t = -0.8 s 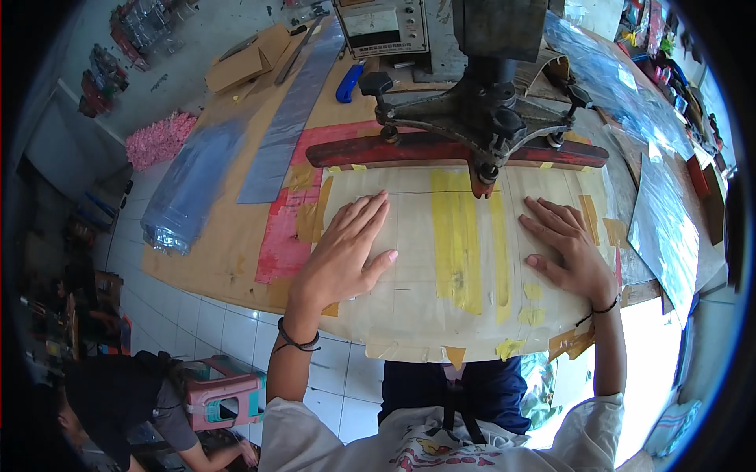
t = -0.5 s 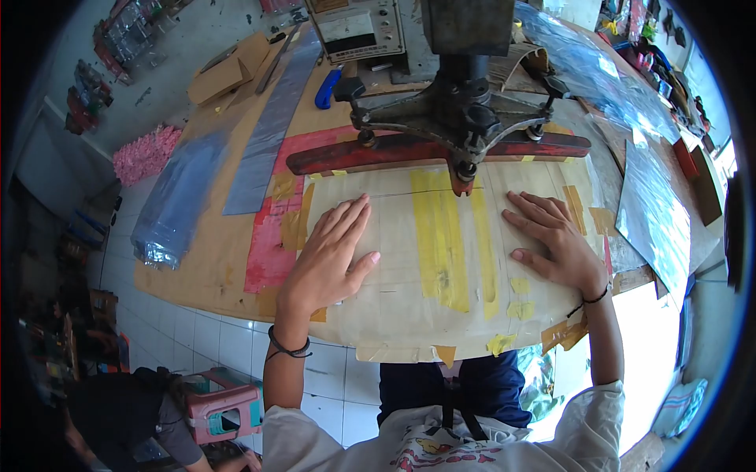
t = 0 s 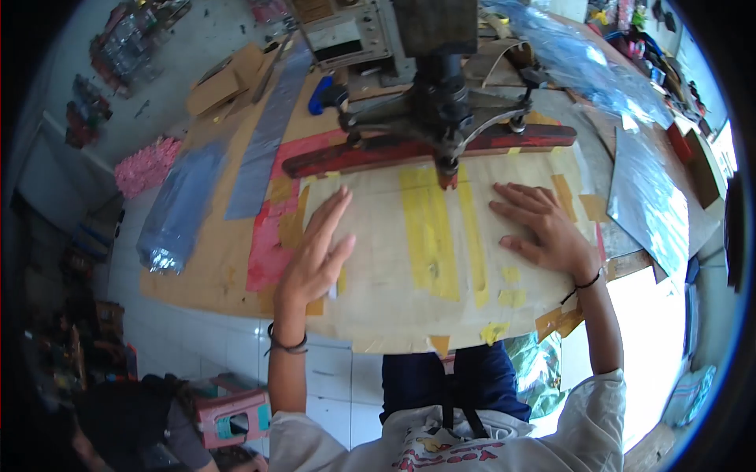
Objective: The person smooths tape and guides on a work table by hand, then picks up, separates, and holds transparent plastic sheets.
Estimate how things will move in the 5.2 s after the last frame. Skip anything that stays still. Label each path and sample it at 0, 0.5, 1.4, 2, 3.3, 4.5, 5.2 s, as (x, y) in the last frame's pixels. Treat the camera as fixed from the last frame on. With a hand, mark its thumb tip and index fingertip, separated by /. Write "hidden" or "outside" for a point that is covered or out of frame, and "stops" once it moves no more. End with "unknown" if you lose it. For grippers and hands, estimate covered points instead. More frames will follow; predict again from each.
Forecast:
transparent plastic sheet: (431, 242) (436, 245) (440, 244) (444, 243) (442, 244) (461, 316) (467, 323)
left hand: (352, 238)/(346, 195) (331, 236)/(328, 210) (351, 253)/(330, 214) (347, 252)/(331, 214) (347, 251)/(329, 215) (414, 278)/(406, 241) (383, 288)/(374, 281)
right hand: (506, 242)/(497, 206) (521, 246)/(517, 229) (530, 243)/(526, 226) (531, 243)/(526, 228) (529, 245)/(525, 230) (517, 284)/(521, 252) (565, 248)/(559, 239)

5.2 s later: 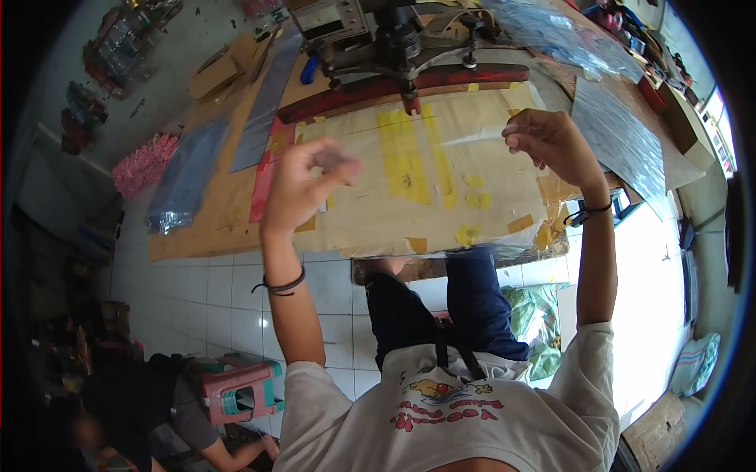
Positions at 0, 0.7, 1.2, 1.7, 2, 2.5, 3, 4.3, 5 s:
transparent plastic sheet: (431, 201) (449, 214) (435, 221) (374, 163) (439, 185) (475, 178) (490, 152) (415, 147) (479, 181)
left hand: (356, 163)/(351, 167) (428, 149)/(415, 148) (407, 156)/(399, 158) (230, 135)/(240, 150) (399, 131)/(366, 74) (415, 154)/(404, 149) (345, 177)/(343, 180) (271, 135)/(274, 145) (457, 97)/(481, 89)
right hand: (507, 137)/(504, 136) (440, 158)/(441, 161) (440, 164)/(446, 177) (497, 119)/(483, 133) (456, 117)/(455, 133) (513, 105)/(500, 102) (521, 61)/(513, 75) (517, 79)/(506, 83) (503, 119)/(455, 75)

